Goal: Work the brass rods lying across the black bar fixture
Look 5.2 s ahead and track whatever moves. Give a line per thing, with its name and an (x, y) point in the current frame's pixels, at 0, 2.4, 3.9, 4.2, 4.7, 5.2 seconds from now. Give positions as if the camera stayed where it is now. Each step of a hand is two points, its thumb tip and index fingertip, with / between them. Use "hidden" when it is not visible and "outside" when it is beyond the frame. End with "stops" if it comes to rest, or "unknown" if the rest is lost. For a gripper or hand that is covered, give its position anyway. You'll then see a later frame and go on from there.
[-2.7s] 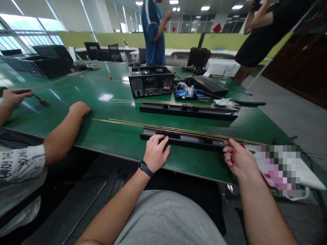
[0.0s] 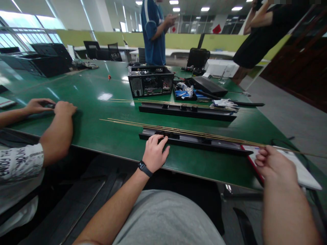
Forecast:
long thin brass rod: (212, 137) hidden (193, 135) (188, 134) (195, 135) (213, 138)

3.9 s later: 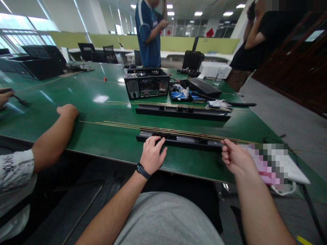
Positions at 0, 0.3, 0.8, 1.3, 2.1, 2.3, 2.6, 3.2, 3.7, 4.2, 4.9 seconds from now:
long thin brass rod: (189, 135) (185, 135) (192, 136) (209, 138) (184, 135) (186, 135) (192, 136) (207, 138) (184, 135) stops
right hand: (222, 138)/(224, 143) (216, 136)/(216, 141) (228, 140)/(229, 143) (256, 146)/(262, 147) (215, 137)/(215, 141) (217, 138)/(217, 142) (229, 141)/(230, 143) (248, 145)/(252, 146) (212, 136)/(212, 141) (213, 135)/(213, 141) (213, 132)/(213, 139)

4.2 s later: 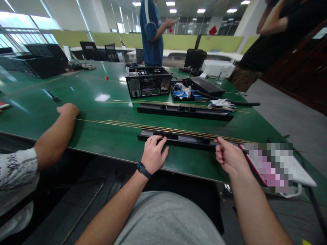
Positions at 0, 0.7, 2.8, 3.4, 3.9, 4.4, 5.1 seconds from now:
long thin brass rod: (185, 134) (184, 134) (183, 135) (182, 138) (181, 139) (180, 138) (192, 139)
right hand: (216, 135)/(216, 141) (216, 132)/(216, 139) (218, 138)/(211, 142) (217, 140)/(211, 147) (218, 141)/(211, 148) (221, 140)/(219, 145) (242, 144)/(242, 149)

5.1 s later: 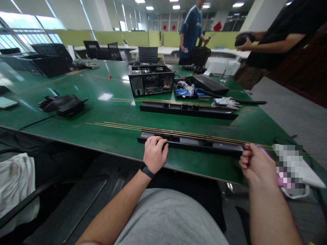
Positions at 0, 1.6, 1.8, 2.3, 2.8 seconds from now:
long thin brass rod: (195, 137) (172, 136) (169, 135) (177, 137) (197, 140)
right hand: (247, 143)/(247, 148) (215, 136)/(218, 142) (215, 135)/(216, 142) (244, 140)/(246, 147) (257, 145)/(261, 149)

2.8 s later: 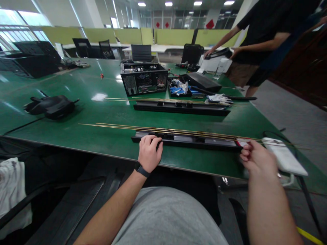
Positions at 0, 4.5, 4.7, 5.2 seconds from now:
long thin brass rod: (192, 137) (190, 136) (180, 135) (178, 135)
right hand: (247, 140)/(251, 143) (234, 136)/(236, 142) (219, 134)/(220, 140) (218, 133)/(216, 140)

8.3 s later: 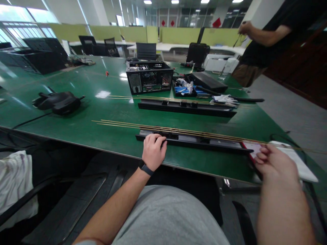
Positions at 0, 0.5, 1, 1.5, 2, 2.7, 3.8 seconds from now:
long thin brass rod: (205, 137) (206, 138) (185, 135) (178, 134) (172, 134) (168, 133) (184, 136)
right hand: (260, 147)/(267, 147) (265, 147)/(272, 147) (224, 138)/(224, 141) (226, 135)/(227, 141) (219, 134)/(219, 140) (216, 134)/(216, 140) (242, 140)/(244, 144)

